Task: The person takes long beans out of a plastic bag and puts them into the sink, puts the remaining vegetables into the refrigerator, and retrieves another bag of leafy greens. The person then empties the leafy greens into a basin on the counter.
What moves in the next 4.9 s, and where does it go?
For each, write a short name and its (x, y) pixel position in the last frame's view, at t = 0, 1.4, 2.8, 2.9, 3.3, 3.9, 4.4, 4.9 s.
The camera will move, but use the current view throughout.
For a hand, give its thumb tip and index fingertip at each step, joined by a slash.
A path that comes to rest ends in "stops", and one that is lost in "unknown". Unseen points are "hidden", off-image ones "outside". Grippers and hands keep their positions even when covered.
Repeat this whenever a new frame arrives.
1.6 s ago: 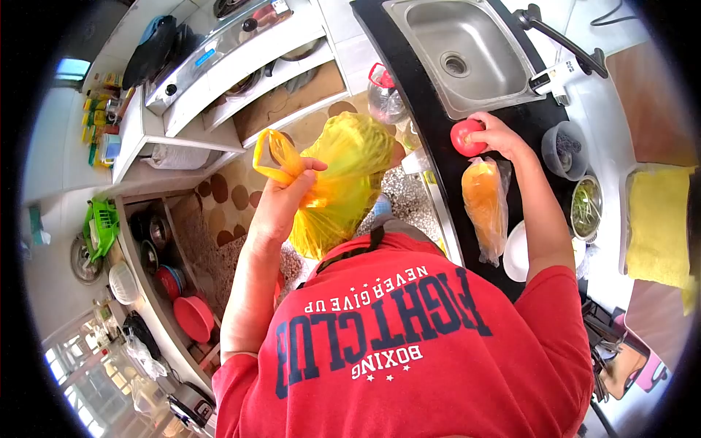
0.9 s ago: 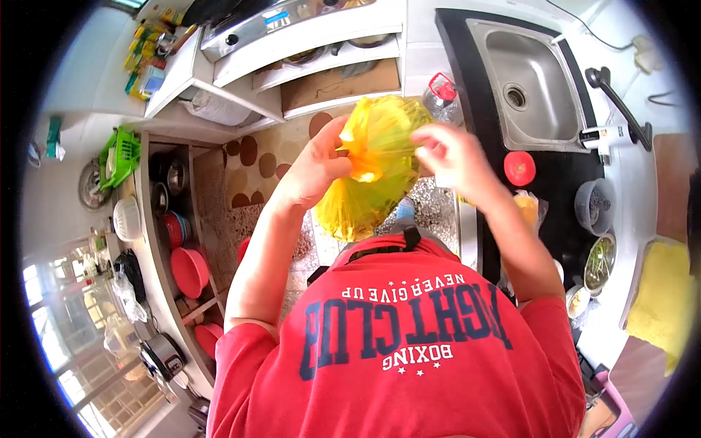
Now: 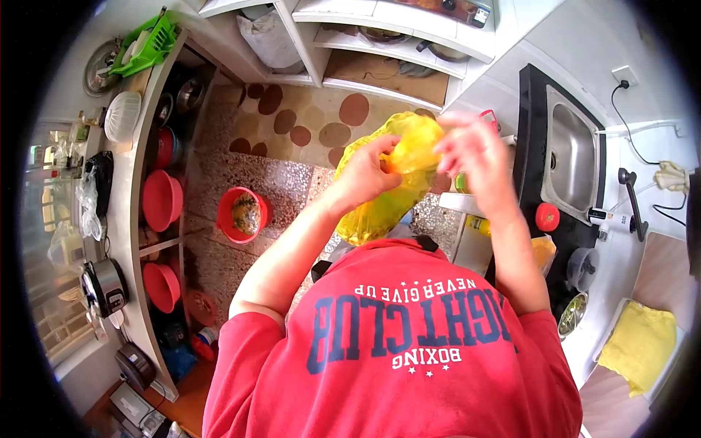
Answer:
yellow plastic bag: (389, 177) (316, 202) (268, 229) (274, 229) (287, 234) (279, 242) (268, 231) (298, 227)
left hand: (402, 179)/(407, 143) (234, 175)/(252, 200) (211, 269)/(207, 268) (221, 269)/(214, 276) (210, 270)/(231, 282) (184, 309)/(207, 320) (180, 301)/(210, 309) (214, 296)/(253, 308)
right hand: (449, 142)/(443, 135) (426, 171)/(422, 162) (334, 207)/(307, 169) (342, 211)/(312, 172) (359, 223)/(323, 186) (352, 232)/(356, 227) (324, 209)/(320, 205) (296, 224)/(280, 223)

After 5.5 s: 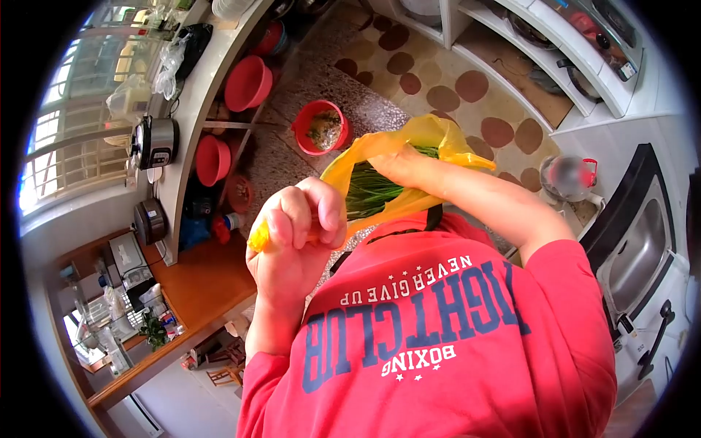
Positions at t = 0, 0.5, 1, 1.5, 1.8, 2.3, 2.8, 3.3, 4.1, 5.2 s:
yellow plastic bag: (392, 169) (397, 174) (390, 163) (389, 138) (372, 133) (351, 173) (393, 171) (444, 185) (446, 219) (474, 264)
bunch of long green beans: (375, 186) (375, 186) (376, 157) (386, 123) (361, 121) (425, 148) (451, 149) (450, 161) (459, 199) (536, 263)
right hand: (369, 155)/(363, 151) (378, 132)/(376, 128) (415, 135)/(402, 125) (434, 121)/(427, 104) (424, 118)/(416, 98) (480, 128)/(478, 106) (481, 163)/(493, 142) (478, 193)/(487, 180) (487, 230)/(501, 209) (544, 259)/(564, 245)

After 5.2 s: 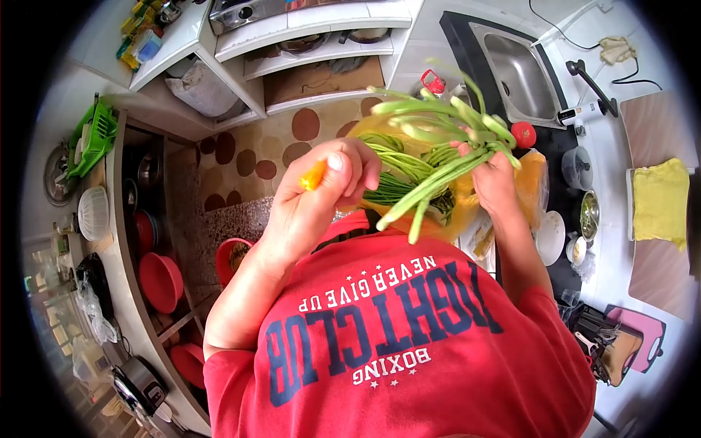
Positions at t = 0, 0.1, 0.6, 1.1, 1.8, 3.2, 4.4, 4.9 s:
yellow plastic bag: (414, 184) (422, 182) (433, 169) (414, 164) (401, 165) (427, 74) (440, 52) (451, 44)
bunch of long green beans: (455, 148) (456, 148) (477, 136) (479, 122) (493, 92) (567, 53) (521, 91) (512, 71)
left hand: (345, 152)/(345, 193) (351, 150)/(352, 190) (368, 147)/(363, 189) (350, 143)/(351, 184) (333, 142)/(337, 179) (343, 58)/(348, 81) (379, 24)/(387, 44) (394, 11)/(400, 31)
right hand: (462, 147)/(461, 124) (462, 144)/(465, 118) (474, 123)/(473, 105) (481, 104)/(483, 90) (509, 62)/(509, 50) (582, 27)/(583, 25) (529, 77)/(531, 70) (509, 72)/(509, 75)

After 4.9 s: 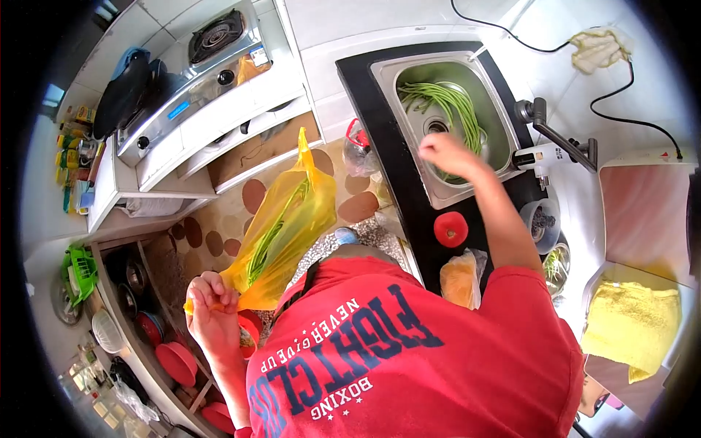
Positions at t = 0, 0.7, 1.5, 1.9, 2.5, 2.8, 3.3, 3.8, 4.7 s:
yellow plastic bag: (285, 232) (250, 279) (209, 381) (205, 403) (194, 427) (189, 430) (187, 419) (189, 417) (202, 422)
left hand: (189, 286)/(208, 303) (177, 356)/(202, 364) (205, 424)/(222, 424) outside outside outside outside outside outside
right hand: (422, 152)/(424, 152) (294, 180)/(296, 174) (211, 310)/(208, 309) (201, 344)/(190, 336) (239, 370)/(242, 370) (244, 349)/(244, 350) (248, 349)/(245, 349) (250, 359)/(247, 360) (278, 352)/(276, 350)

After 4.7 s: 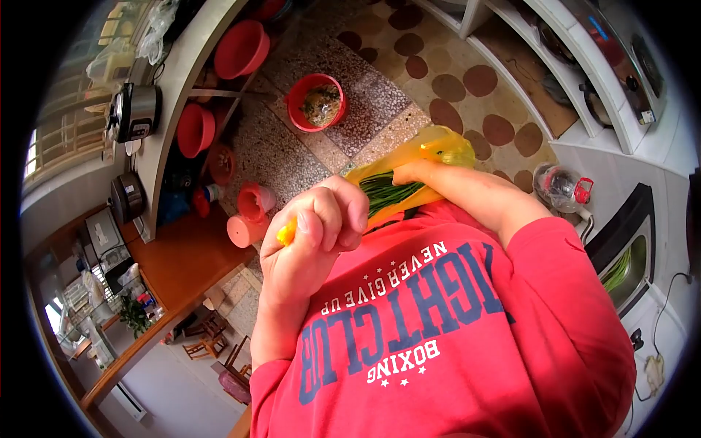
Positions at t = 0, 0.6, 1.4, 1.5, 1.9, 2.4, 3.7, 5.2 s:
yellow plastic bag: (411, 172) (359, 186) (325, 168) (326, 166) (321, 160) (365, 156) (409, 201) (639, 323)
left hand: (304, 213)/(328, 247) (264, 229)/(295, 257) (260, 213)/(290, 242) (259, 211)/(288, 240) (260, 200)/(288, 234) (296, 193)/(313, 226) (335, 224)/(336, 248) (667, 328)/(634, 317)
right hand: (399, 183)/(393, 177) (402, 163)/(398, 157) (419, 139)/(415, 130) (414, 138)/(410, 130) (399, 137)/(395, 132) (425, 168)/(427, 161) (449, 175)/(451, 165) (562, 211)/(562, 211)

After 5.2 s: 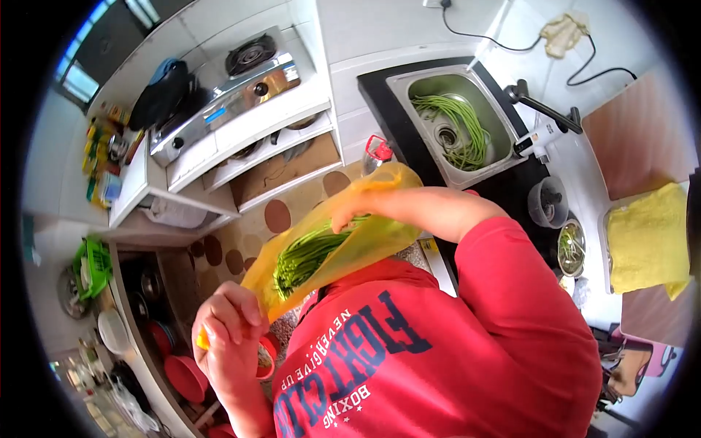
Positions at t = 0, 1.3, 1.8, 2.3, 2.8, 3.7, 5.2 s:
yellow plastic bag: (334, 243) outside outside outside outside outside outside
left hand: (203, 325)/(239, 339) outside outside outside outside outside outside
right hand: (339, 232)/(343, 227) (285, 341)/(286, 340) (291, 437)/(290, 432) outside outside outside outside

